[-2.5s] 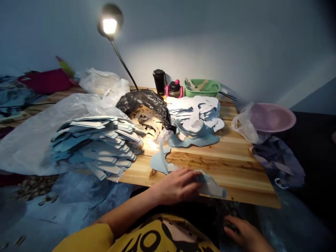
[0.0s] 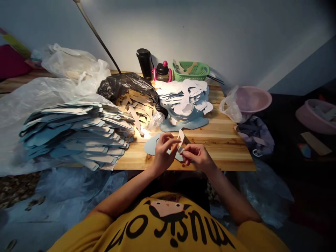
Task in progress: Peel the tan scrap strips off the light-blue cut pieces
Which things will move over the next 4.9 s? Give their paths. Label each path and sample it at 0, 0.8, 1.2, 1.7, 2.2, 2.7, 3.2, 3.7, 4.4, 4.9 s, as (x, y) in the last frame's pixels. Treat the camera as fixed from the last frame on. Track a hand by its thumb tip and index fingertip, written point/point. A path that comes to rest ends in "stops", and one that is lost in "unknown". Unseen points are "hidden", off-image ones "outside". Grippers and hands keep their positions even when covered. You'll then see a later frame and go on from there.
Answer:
tan adhesive strip: (181, 140) (183, 151) (185, 157) (182, 160) (180, 157) (184, 153) stops
left hand: (178, 145)/(181, 142) (170, 153)/(170, 154) (174, 159)/(175, 160) (166, 166)/(167, 168) (161, 162)/(160, 162) (168, 150)/(165, 150) (167, 152)/(165, 154) stops
right hand: (183, 152)/(183, 156) (216, 148)/(219, 156) (195, 157)/(195, 162) (195, 153)/(197, 158) (207, 157)/(205, 156) (204, 155)/(206, 158) (202, 155)/(204, 159) stops

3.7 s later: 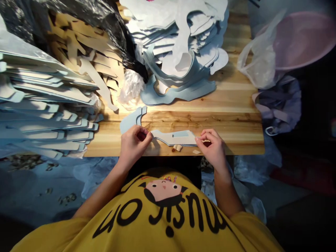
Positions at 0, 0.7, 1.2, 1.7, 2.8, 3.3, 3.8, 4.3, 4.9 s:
tan adhesive strip: (173, 139) (174, 140) (174, 140) (178, 140) (182, 134) (183, 138) stops
left hand: (151, 134)/(149, 136) (151, 135)/(149, 137) (151, 134)/(149, 137) (168, 141)/(169, 137) (181, 139)/(185, 138) (182, 140)/(188, 138) (187, 144)/(188, 140) (187, 144)/(188, 141) (187, 146)/(195, 137)
right hand: (198, 138)/(200, 143) (197, 138)/(200, 143) (196, 138)/(199, 143) (196, 137)/(200, 143) (194, 135)/(190, 134) (193, 133)/(191, 133) (204, 141)/(203, 143) (199, 139)/(201, 146) (205, 143)/(206, 144)

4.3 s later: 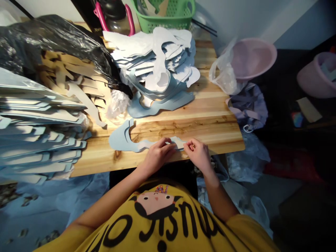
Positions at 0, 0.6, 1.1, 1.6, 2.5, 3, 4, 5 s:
light-blue curved cut piece: (143, 144) (143, 144) (143, 144) (150, 156) outside outside outside hidden
tan adhesive strip: (171, 143) (169, 145) (169, 145) (180, 152) hidden hidden hidden hidden
tan adhesive strip: hidden hidden hidden hidden hidden (88, 86) (142, 126) (150, 151)
left hand: (174, 149)/(175, 147) (175, 152)/(181, 142) (159, 154)/(162, 145) (152, 170)/(157, 158) (57, 126)/(67, 119) (97, 117)/(100, 111) (127, 123)/(136, 117) (153, 151)/(154, 147)
right hand: (185, 144)/(187, 149) (190, 146)/(192, 147) (171, 154)/(169, 154) unknown

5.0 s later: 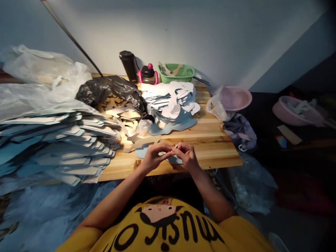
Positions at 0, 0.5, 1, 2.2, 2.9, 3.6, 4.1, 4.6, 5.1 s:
tan adhesive strip: (171, 154) (172, 152) (161, 135) (177, 155) (181, 159) (178, 158) stops
left hand: (174, 154)/(174, 152) (172, 150)/(172, 148) (154, 134)/(153, 136) (180, 163)/(179, 146) (171, 163)/(174, 156) (168, 154)/(170, 155) (165, 155)/(172, 156) (167, 157)/(171, 158) (162, 158)/(166, 151)
right hand: (173, 149)/(179, 157) (173, 145)/(177, 154) (180, 141)/(185, 151) (192, 156)/(195, 152) (194, 156)/(197, 153) (193, 157)/(191, 157) (193, 157)/(190, 157) (193, 157)/(189, 156) (197, 163)/(190, 158)

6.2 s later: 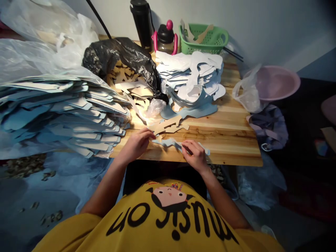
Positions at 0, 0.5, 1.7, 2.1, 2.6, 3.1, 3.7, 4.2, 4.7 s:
light-blue curved cut piece: (172, 143) (172, 143) (172, 143) (174, 147) (144, 102) (109, 70) (45, 82) stops
light-blue curved cut piece: (189, 112) (189, 112) (189, 112) (189, 112) (186, 111) (181, 118) (163, 142) (164, 142) (143, 163)
tan adhesive strip: (176, 145) (175, 145) (189, 148) (190, 152) (163, 115) (85, 7) hidden hidden hidden
left hand: (148, 140)/(155, 142) (159, 148)/(161, 147) (187, 152)/(186, 152) (175, 162)/(182, 150) (145, 106)/(151, 104) (101, 53)/(103, 43) (113, 131)/(115, 118) (180, 145)/(186, 138) (168, 156)/(180, 145)
right hand: (184, 148)/(181, 146) (180, 149)/(178, 143) (186, 161)/(184, 144) (224, 192)/(219, 179) (186, 114)/(188, 108) (184, 119)/(183, 116) (168, 146)/(165, 138) (205, 138)/(205, 133) (179, 119)/(177, 120)

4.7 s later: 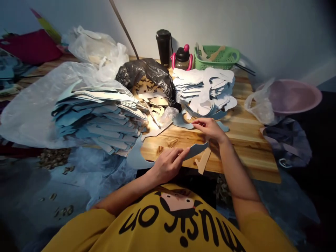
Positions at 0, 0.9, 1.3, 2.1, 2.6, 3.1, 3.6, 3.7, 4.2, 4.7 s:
light-blue curved cut piece: (160, 161) (165, 148) (175, 150) stops
tan adhesive strip: (204, 160) (206, 152) (220, 146) (205, 142) (197, 154) (192, 160) (187, 147) (183, 141) (165, 143) (194, 158)
curled tan backing paper: hidden hidden hidden hidden hidden hidden (196, 146) (197, 142) (225, 141) (225, 141)
left hand: (181, 158)/(193, 149) (183, 154)/(188, 148) (198, 159)/(205, 153) (187, 142)/(188, 132) (199, 162)/(201, 159) (197, 158)/(196, 159) (178, 143)/(179, 146) (171, 139)/(172, 144) (164, 147)/(164, 149) (191, 164)/(192, 160)
right hand: (191, 126)/(189, 126) (202, 170)/(199, 162) (240, 157)/(239, 156) (228, 145)/(227, 147) (204, 157)/(204, 163) (202, 154)/(201, 162) (204, 148)/(203, 156) (207, 148)/(205, 156) (212, 152)/(214, 157) (207, 165)/(213, 160)

